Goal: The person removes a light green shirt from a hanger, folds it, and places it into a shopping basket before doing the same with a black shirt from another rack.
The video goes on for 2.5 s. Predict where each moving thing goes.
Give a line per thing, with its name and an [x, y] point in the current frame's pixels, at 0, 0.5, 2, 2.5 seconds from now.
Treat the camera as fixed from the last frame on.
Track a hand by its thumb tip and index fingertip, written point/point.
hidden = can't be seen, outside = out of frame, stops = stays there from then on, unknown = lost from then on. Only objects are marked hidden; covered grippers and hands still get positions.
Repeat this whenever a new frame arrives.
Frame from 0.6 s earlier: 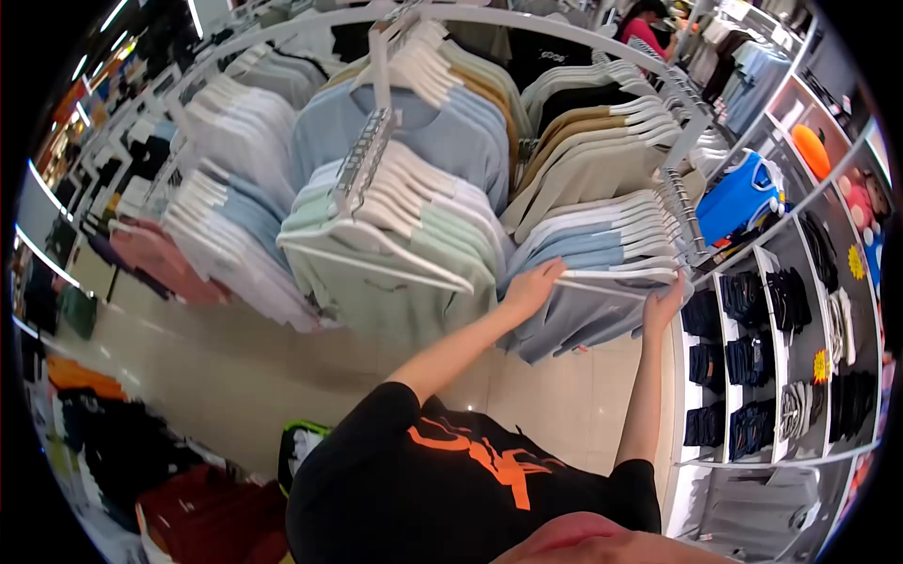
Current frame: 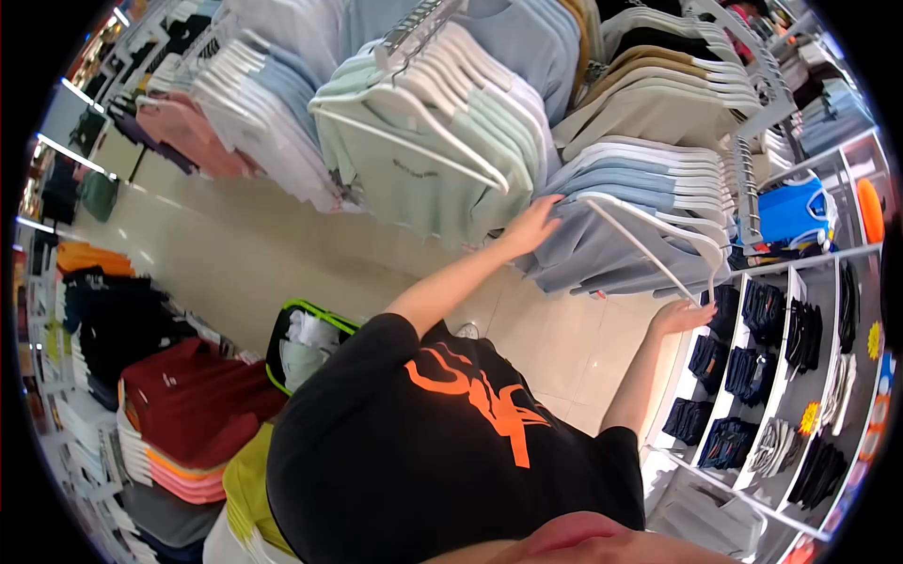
white plastic hanger: [657, 244] [675, 252] hidden hidden
green-rimmed shopping basket: [310, 347] [310, 347] [207, 330] hidden
left hand: [557, 222]/[560, 202] [335, 370]/[334, 375] [234, 298]/[237, 300] [166, 273]/[171, 276]
right hand: [694, 300]/[715, 303] [511, 367]/[516, 368] [252, 192]/[254, 193] [197, 179]/[201, 178]

